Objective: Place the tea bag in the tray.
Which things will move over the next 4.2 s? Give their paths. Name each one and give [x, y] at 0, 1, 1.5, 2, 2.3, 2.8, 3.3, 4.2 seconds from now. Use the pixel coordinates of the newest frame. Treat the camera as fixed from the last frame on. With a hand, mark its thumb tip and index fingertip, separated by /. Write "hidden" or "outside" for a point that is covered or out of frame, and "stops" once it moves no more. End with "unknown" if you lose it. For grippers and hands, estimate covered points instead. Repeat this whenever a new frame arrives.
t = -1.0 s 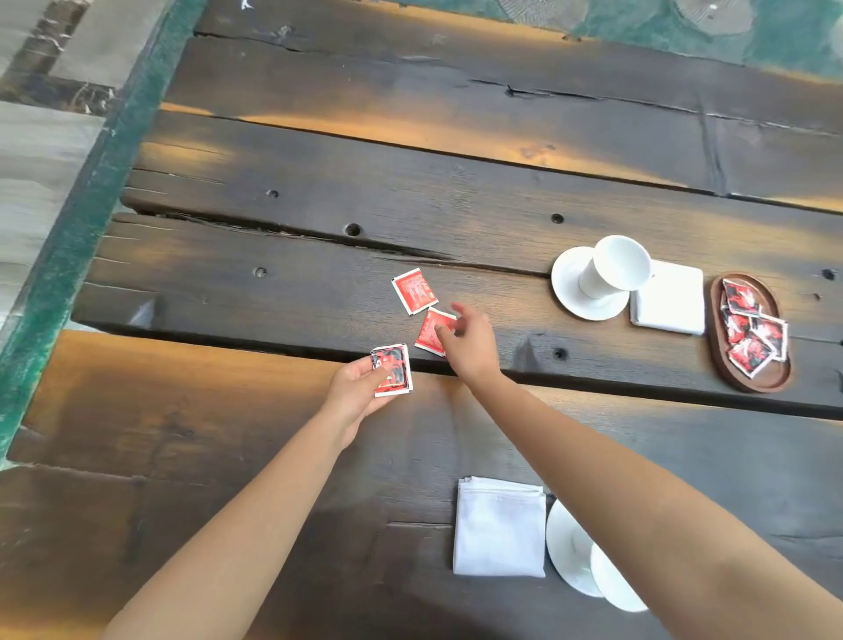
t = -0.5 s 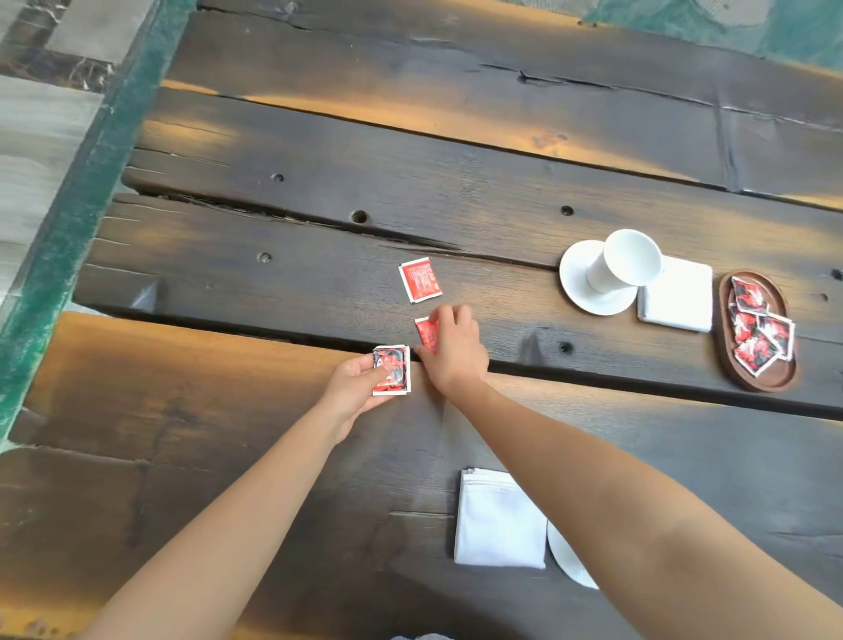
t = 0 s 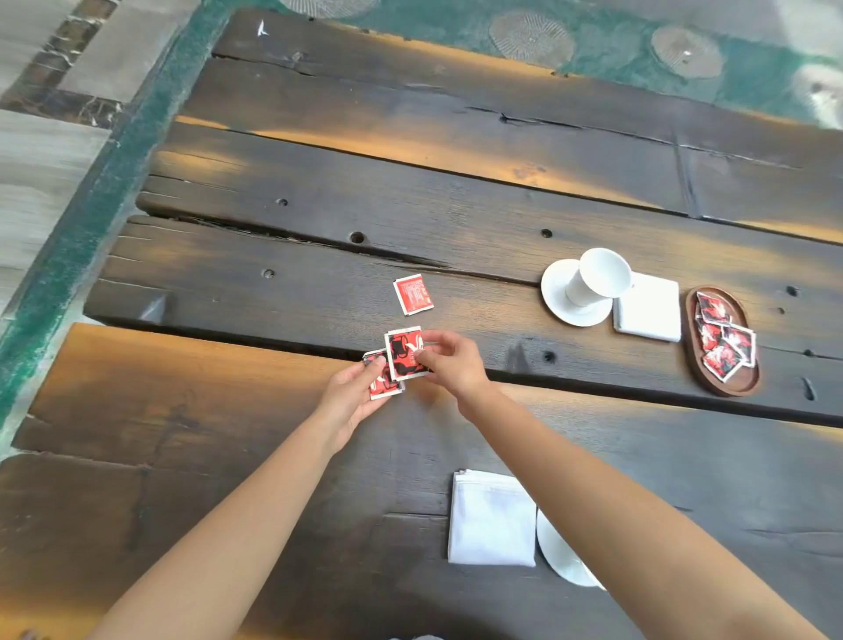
stack of red tea bags: [382, 376] [364, 352] [371, 362] [420, 389] [481, 423] [647, 450] [734, 393] [726, 360]
red tea bag: [414, 293] [409, 292] [425, 307] [465, 382] [535, 431] [726, 462] [807, 402] [751, 365]
left hand: [385, 359]/[394, 360] [363, 349]/[368, 339] [369, 362]/[375, 351] [421, 389]/[429, 376] [484, 425]/[491, 410] [654, 454]/[646, 434] [742, 396]/[716, 383] [720, 352]/[711, 347]
right hand: [419, 356]/[415, 343] [410, 303]/[426, 276] [430, 310]/[428, 308] [471, 391]/[480, 374] [530, 442]/[537, 435] [724, 467]/[729, 469] [805, 410]/[813, 412] [746, 371]/[762, 370]

